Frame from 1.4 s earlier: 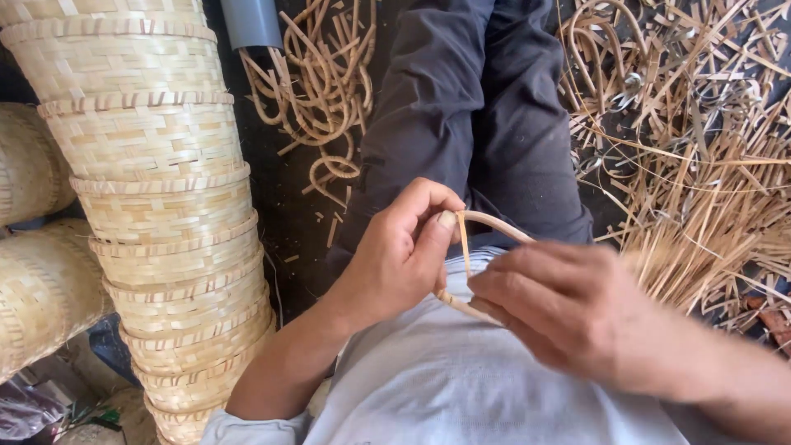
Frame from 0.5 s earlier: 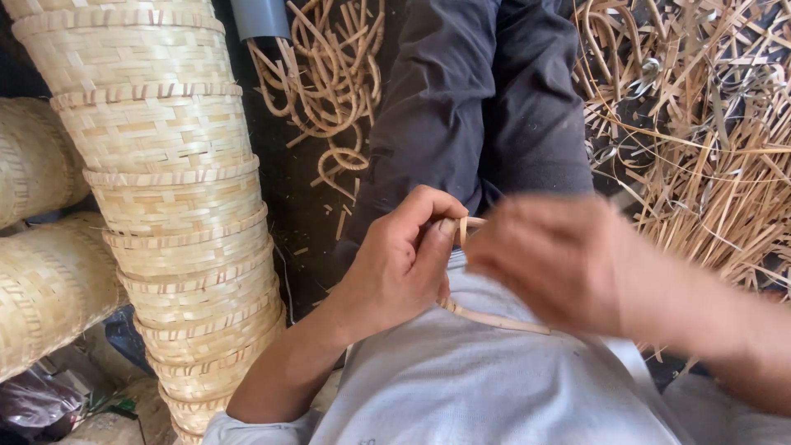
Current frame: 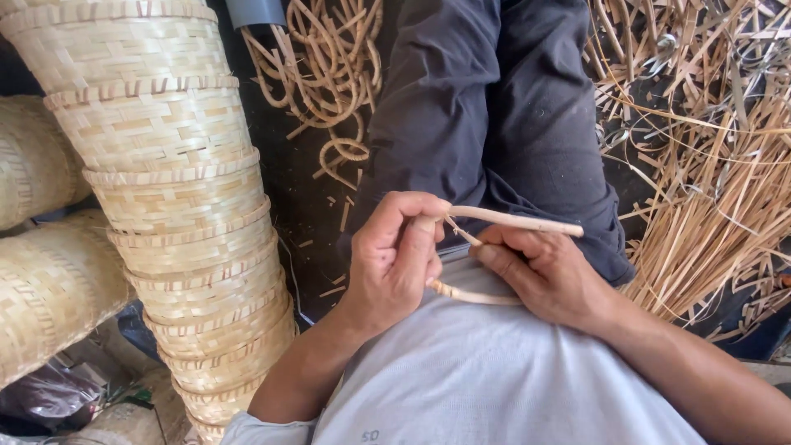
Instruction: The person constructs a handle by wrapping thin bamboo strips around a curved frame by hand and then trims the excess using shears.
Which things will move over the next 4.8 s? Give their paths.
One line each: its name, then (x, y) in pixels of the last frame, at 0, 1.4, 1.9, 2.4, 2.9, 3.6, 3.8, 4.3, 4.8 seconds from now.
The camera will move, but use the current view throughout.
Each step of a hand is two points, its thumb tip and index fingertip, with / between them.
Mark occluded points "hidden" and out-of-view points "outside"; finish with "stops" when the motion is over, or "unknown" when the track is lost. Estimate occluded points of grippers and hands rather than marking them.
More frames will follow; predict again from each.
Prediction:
U-shaped rattan handle frame: (470, 213) (458, 223) (463, 234) (460, 240) (463, 241) (467, 236) (465, 238) (453, 240) (454, 244)
thin bamboo strip: (467, 236) (446, 243) (449, 208) (436, 209) (434, 216) (463, 219) (449, 208) (586, 177) (426, 213)
left hand: (428, 219)/(443, 213) (426, 225)/(436, 217) (433, 244)/(437, 232) (428, 235)/(425, 241) (431, 237)/(444, 233) (444, 237)/(450, 238) (440, 243)/(439, 240) (428, 253)/(430, 235) (427, 252)/(426, 250)
right hand: (481, 254)/(481, 256) (480, 284)/(467, 258) (453, 193)/(453, 195) (438, 187)/(436, 176) (433, 200)/(432, 189) (472, 227)/(479, 203) (468, 190)/(465, 176) (454, 240)/(458, 252) (428, 197)/(426, 181)

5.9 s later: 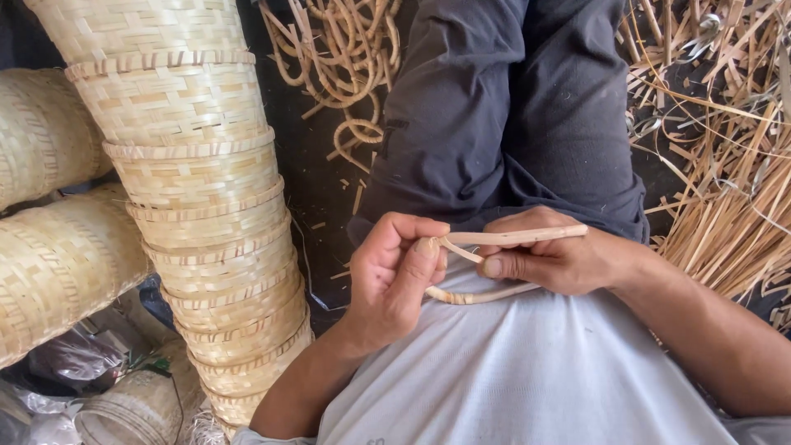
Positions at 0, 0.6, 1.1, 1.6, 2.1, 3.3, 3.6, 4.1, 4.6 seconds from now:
U-shaped rattan handle frame: (463, 239) (466, 217) (468, 233) (457, 220) (457, 299) (461, 222) (468, 241) (495, 222) (487, 204)
thin bamboo strip: (465, 253) (450, 197) (453, 213) (449, 238) (643, 144) (453, 243) (455, 217) (481, 249) (481, 219)
left hand: (431, 245)/(443, 232) (433, 234)/(444, 221) (445, 247)/(449, 228) (430, 223)/(439, 215) (442, 237)/(444, 231) (431, 230)/(440, 218) (444, 251)/(445, 242) (463, 238)/(472, 229) (476, 217)/(473, 189)
right hand: (488, 270)/(482, 265) (476, 191)/(463, 178) (460, 205)/(460, 194) (485, 274)/(478, 259) (473, 214)/(472, 214) (489, 269)/(473, 255) (464, 206)/(460, 199) (499, 271)/(481, 251) (500, 214)/(484, 210)

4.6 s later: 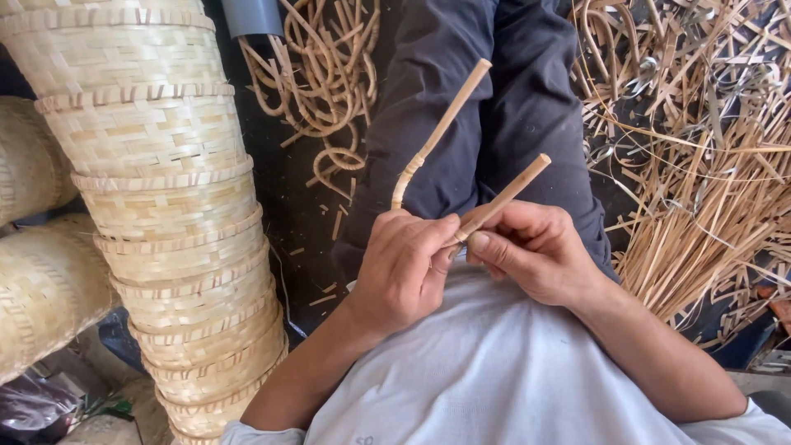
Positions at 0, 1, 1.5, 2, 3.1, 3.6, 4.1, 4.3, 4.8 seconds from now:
U-shaped rattan handle frame: (465, 230) (471, 277) (477, 228) (474, 226) (469, 229) (468, 233) (469, 216) (458, 183) (443, 176)
thin bamboo strip: (460, 242) (493, 179) (504, 151) (523, 147) (552, 188) (535, 184) (514, 161) (490, 111) (418, 218)
left hand: (455, 242)/(451, 217) (473, 228)/(480, 223) (459, 233)/(467, 226) (456, 234)/(465, 226) (456, 231)/(468, 227) (458, 233)/(469, 229) (451, 219)/(461, 210) (439, 190)/(446, 177) (417, 122)/(423, 107)
right hand: (477, 238)/(461, 234) (487, 213)/(477, 203) (500, 173)/(499, 175) (508, 184)/(510, 181) (511, 210)/(511, 203) (507, 209)/(496, 195) (515, 250)/(513, 243) (450, 241)/(455, 221) (431, 310)/(434, 303)

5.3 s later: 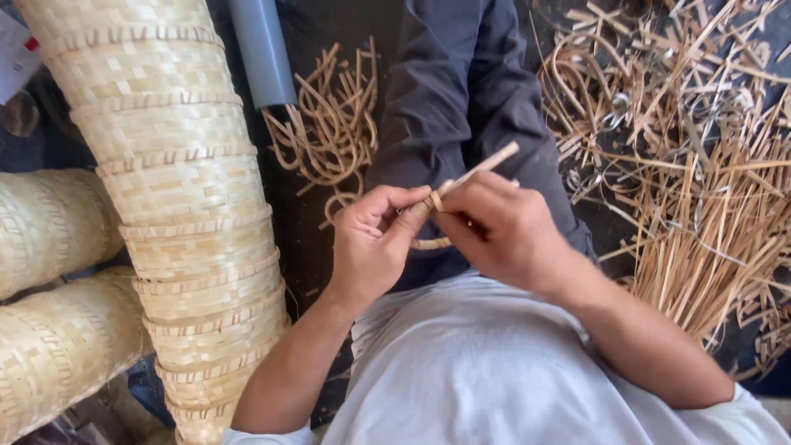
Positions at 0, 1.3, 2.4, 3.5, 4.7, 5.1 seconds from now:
U-shaped rattan handle frame: (436, 200) (448, 268) (431, 237) (434, 239) (431, 233) (456, 194)
thin bamboo strip: (438, 204) hidden (426, 249) (432, 248) (426, 242) (434, 198)
left hand: (426, 206)/(432, 191) (434, 235)/(424, 222) (414, 249)/(421, 238) (419, 212)/(425, 239) (423, 253)/(416, 244) (443, 227)/(429, 223)
right hand: (441, 216)/(445, 204) (429, 227)/(448, 239) (439, 260)/(442, 255) (443, 257)/(444, 256) (435, 241)/(433, 233) (451, 246)/(436, 215)

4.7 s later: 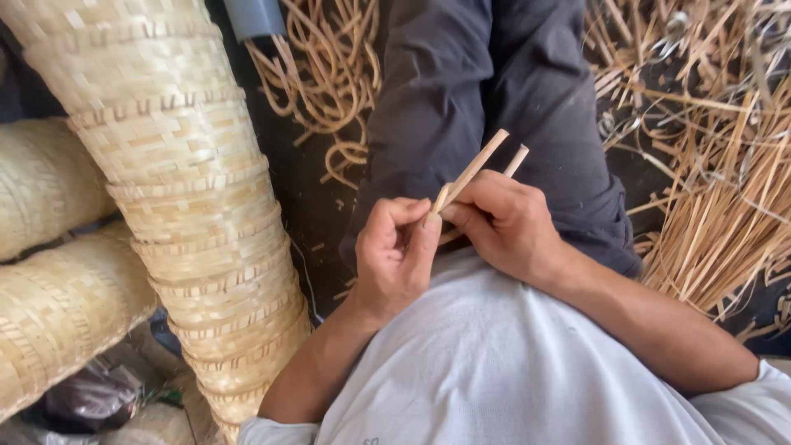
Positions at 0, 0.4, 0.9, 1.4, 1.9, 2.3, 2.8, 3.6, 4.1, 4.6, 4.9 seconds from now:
U-shaped rattan handle frame: (445, 198) (477, 155) (469, 144) (490, 154) (439, 200) (455, 205) (475, 235) (495, 261) (492, 258) (507, 261) (490, 236)
thin bamboo strip: (439, 208) (451, 160) (463, 127) (493, 191) (475, 226) (462, 253) (446, 285) (510, 287) (513, 288) (475, 299) (460, 299)
left hand: (435, 221)/(427, 211) (460, 194)/(445, 190) (464, 170)/(446, 162) (435, 214)/(430, 182) (420, 276)/(428, 272) (420, 277)/(434, 274) (419, 282)/(447, 279) (439, 291)/(464, 289) (432, 295)/(461, 293) (447, 295)/(467, 293) (444, 294)/(464, 293)
right hand: (448, 207)/(447, 198) (469, 217)/(453, 180) (491, 178)/(473, 153) (504, 147)/(495, 136) (443, 277)/(448, 263) (453, 282)/(460, 263) (482, 282)/(492, 279) (537, 292)/(563, 276) (555, 297)/(560, 306) (525, 303)/(528, 264) (481, 316)/(515, 291)

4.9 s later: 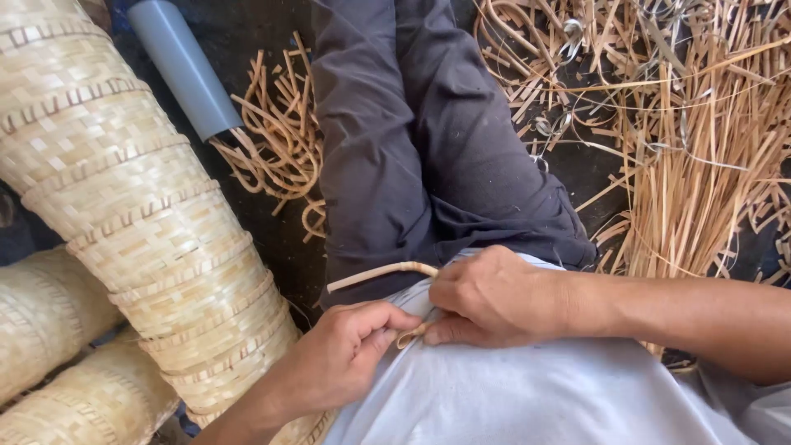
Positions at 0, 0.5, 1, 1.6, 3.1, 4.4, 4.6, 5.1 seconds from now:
U-shaped rattan handle frame: (426, 269) (445, 291) (424, 271) (404, 262) (349, 233) (376, 135) (422, 114) (486, 94)
thin bamboo strip: (412, 335) (452, 319) (416, 325) (415, 310) (329, 243) (441, 134) (470, 98) (553, 46)
shears with pale green handles: hidden hidden hidden hidden hidden (542, 225) (524, 219) (614, 236)
left hand: (395, 335)/(416, 328) (396, 339)/(419, 330) (398, 339)/(403, 319) (407, 318)/(391, 302) (272, 190)/(311, 195) (316, 155)/(321, 144) (373, 136)/(368, 112) (448, 162)/(437, 139)
right hand: (432, 347)/(461, 315) (470, 324)/(507, 306) (430, 332)/(469, 311) (431, 319)/(424, 291) (339, 253)/(360, 245) (541, 254)/(562, 238) (525, 256)/(545, 245) (595, 261)/(616, 257)

